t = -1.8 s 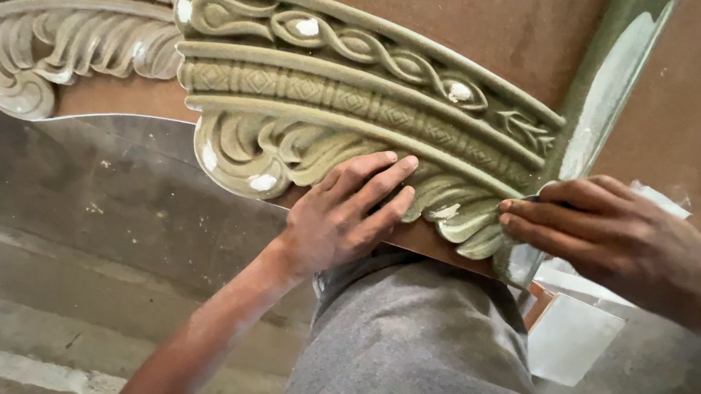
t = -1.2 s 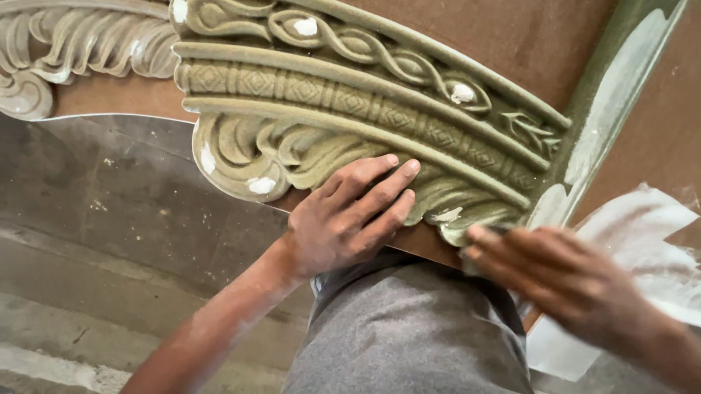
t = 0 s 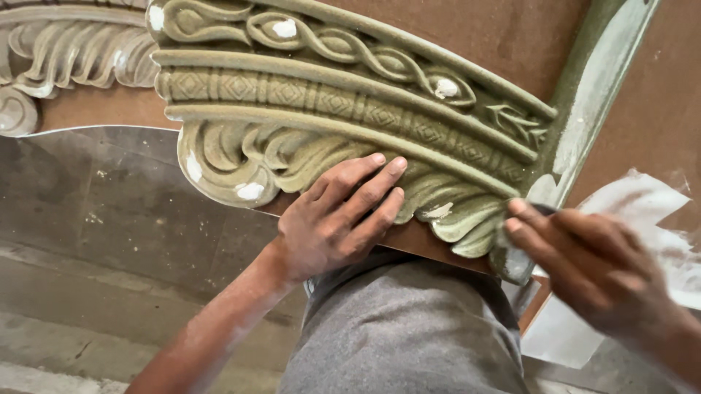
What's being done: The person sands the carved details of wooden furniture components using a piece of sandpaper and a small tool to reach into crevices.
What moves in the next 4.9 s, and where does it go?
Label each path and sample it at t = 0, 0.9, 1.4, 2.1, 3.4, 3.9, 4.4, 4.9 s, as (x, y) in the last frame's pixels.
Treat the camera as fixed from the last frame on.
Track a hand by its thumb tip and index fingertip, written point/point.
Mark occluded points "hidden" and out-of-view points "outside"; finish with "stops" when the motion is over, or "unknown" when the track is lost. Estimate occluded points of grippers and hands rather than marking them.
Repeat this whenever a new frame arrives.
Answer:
small gray piece of sandpaper: (530, 214) (471, 258) (490, 216) (479, 216) (492, 231) (492, 225) (457, 230) (521, 212)
left hand: (386, 209)/(396, 190) (389, 208)/(395, 187) (388, 210)/(393, 189) (381, 215)/(395, 194) (385, 224)/(396, 203) stops
right hand: (528, 250)/(517, 226) (505, 298)/(467, 258) (511, 256)/(475, 232) (520, 232)/(480, 205) (533, 262)/(507, 221) (521, 253)/(503, 214) (485, 237)/(464, 225) (539, 252)/(507, 231)

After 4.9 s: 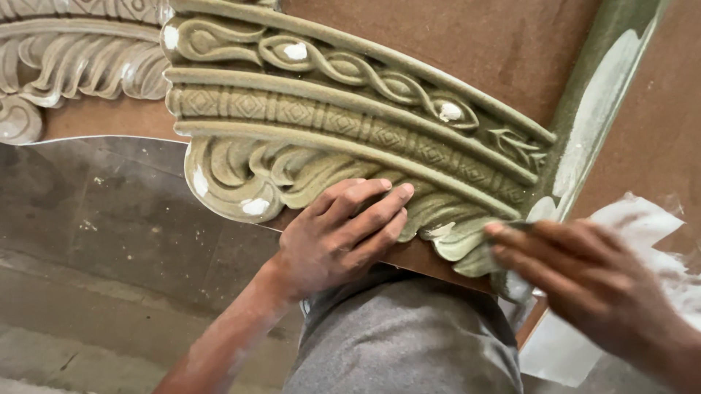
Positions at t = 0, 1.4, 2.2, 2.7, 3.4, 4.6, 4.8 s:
small gray piece of sandpaper: (513, 230) (461, 241) (448, 237) (431, 245) (444, 240) (477, 229) (484, 221)
right hand: (531, 269)/(500, 248) (475, 277)/(465, 248) (471, 240)/(446, 234) (456, 271)/(439, 244) (465, 255)/(451, 236) (489, 260)/(468, 239) (492, 257)/(477, 232)

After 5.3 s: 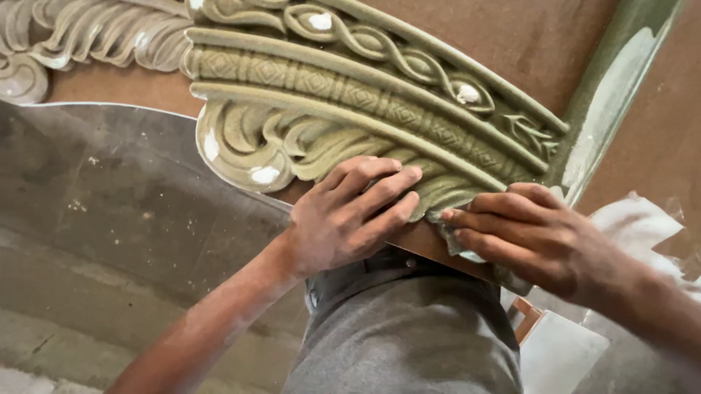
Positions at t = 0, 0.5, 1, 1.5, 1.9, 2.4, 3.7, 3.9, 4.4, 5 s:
small gray piece of sandpaper: (455, 232) (458, 221) (463, 199) (473, 187) (471, 184) (502, 169) (479, 186) (505, 185) (459, 201) (500, 208)
left hand: (397, 216)/(411, 193) (405, 212)/(416, 193) (418, 206)/(418, 186) (421, 196)/(417, 168) (416, 195)/(419, 159) (411, 195)/(416, 155) (409, 188)/(411, 152) (406, 190)/(409, 151) (399, 189)/(401, 151) (390, 200)/(392, 160)
right hand: (481, 253)/(458, 235) (515, 238)/(487, 225) (533, 196)/(500, 207) (547, 178)/(514, 188) (535, 142)/(516, 183) (555, 163)/(536, 181) (520, 185)/(494, 185) (536, 194)/(510, 181) (477, 201)/(468, 197) (529, 205)/(506, 202)

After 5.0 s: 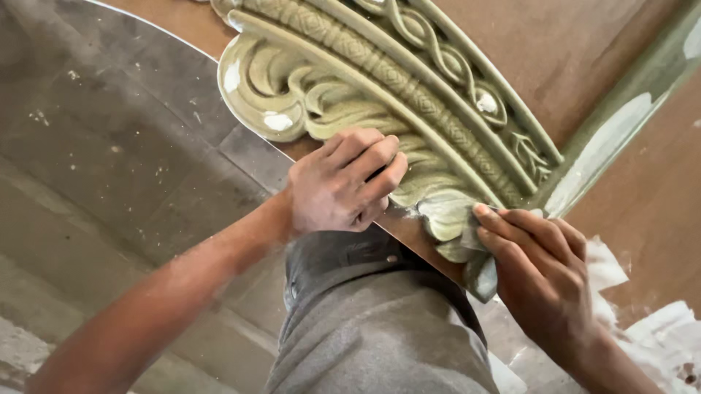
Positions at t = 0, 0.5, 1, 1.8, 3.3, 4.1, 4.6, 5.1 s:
small gray piece of sandpaper: (475, 232) (404, 244) (429, 223) hidden hidden hidden hidden hidden
left hand: (383, 192)/(404, 155) (419, 274)/(456, 213) (379, 234)/(447, 196) (426, 204)/(460, 192) (407, 206)/(440, 205) (424, 226)/(451, 208) (423, 210)/(447, 186) (370, 206)/(404, 189)
right hand: (499, 238)/(484, 228) (402, 269)/(422, 251) (470, 255)/(501, 225) (506, 121)/(560, 76) (514, 121)/(556, 84) (517, 121)/(549, 84) (522, 128)/(543, 94) (532, 125)/(548, 97)

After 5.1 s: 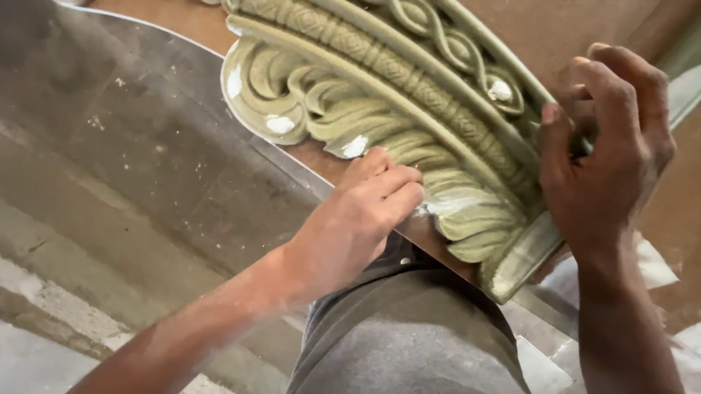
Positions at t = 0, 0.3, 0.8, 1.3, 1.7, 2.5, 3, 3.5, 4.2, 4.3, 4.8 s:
small gray piece of sandpaper: hidden hidden hidden (466, 168) hidden hidden (408, 214) (400, 157) (349, 111) (344, 112) (375, 134)
left hand: (383, 216)/(416, 197) (420, 205)/(452, 189) (482, 212)/(485, 205) (449, 218)/(466, 189) (439, 227)/(455, 203) (425, 186)/(442, 181) (421, 220)/(434, 199) (378, 177)/(373, 110) (343, 139)/(354, 48) (337, 136)/(358, 58) (345, 139)/(378, 124)
right hand: (564, 118)/(576, 86) (567, 115)/(578, 82) (571, 116)/(583, 80) (577, 114)/(585, 92) (605, 115)/(606, 92) (612, 107)/(617, 79) (599, 110)/(591, 96) (425, 185)/(433, 149) (377, 131)/(400, 138) (375, 133)/(395, 144) (393, 152)/(420, 145)

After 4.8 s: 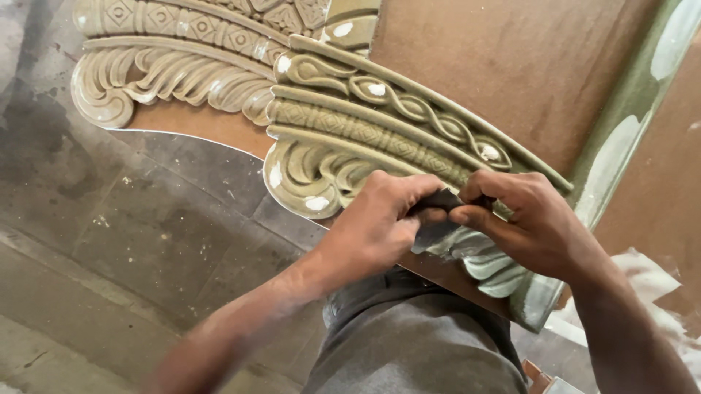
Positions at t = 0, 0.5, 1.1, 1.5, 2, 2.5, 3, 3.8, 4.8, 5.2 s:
small gray piece of sandpaper: (438, 208) (442, 194) (466, 185) (467, 185) (498, 208) (462, 198) (493, 222) (447, 224) (441, 225) (460, 212)
left hand: (421, 218)/(446, 202) (438, 183)/(446, 179) (422, 173)/(415, 161) (470, 196)/(435, 166) (469, 215)/(461, 189) (458, 201)/(432, 156) (466, 218)/(481, 204) (396, 188)/(398, 158) (384, 187)/(390, 153) (384, 190)/(390, 152)
right hand: (453, 218)/(470, 208) (468, 179)/(485, 162) (487, 186)/(481, 162) (497, 194)/(484, 162) (492, 200)/(495, 155) (503, 201)/(472, 181) (506, 220)/(481, 216) (451, 234)/(445, 219) (442, 233)/(437, 229) (455, 231)/(447, 205)

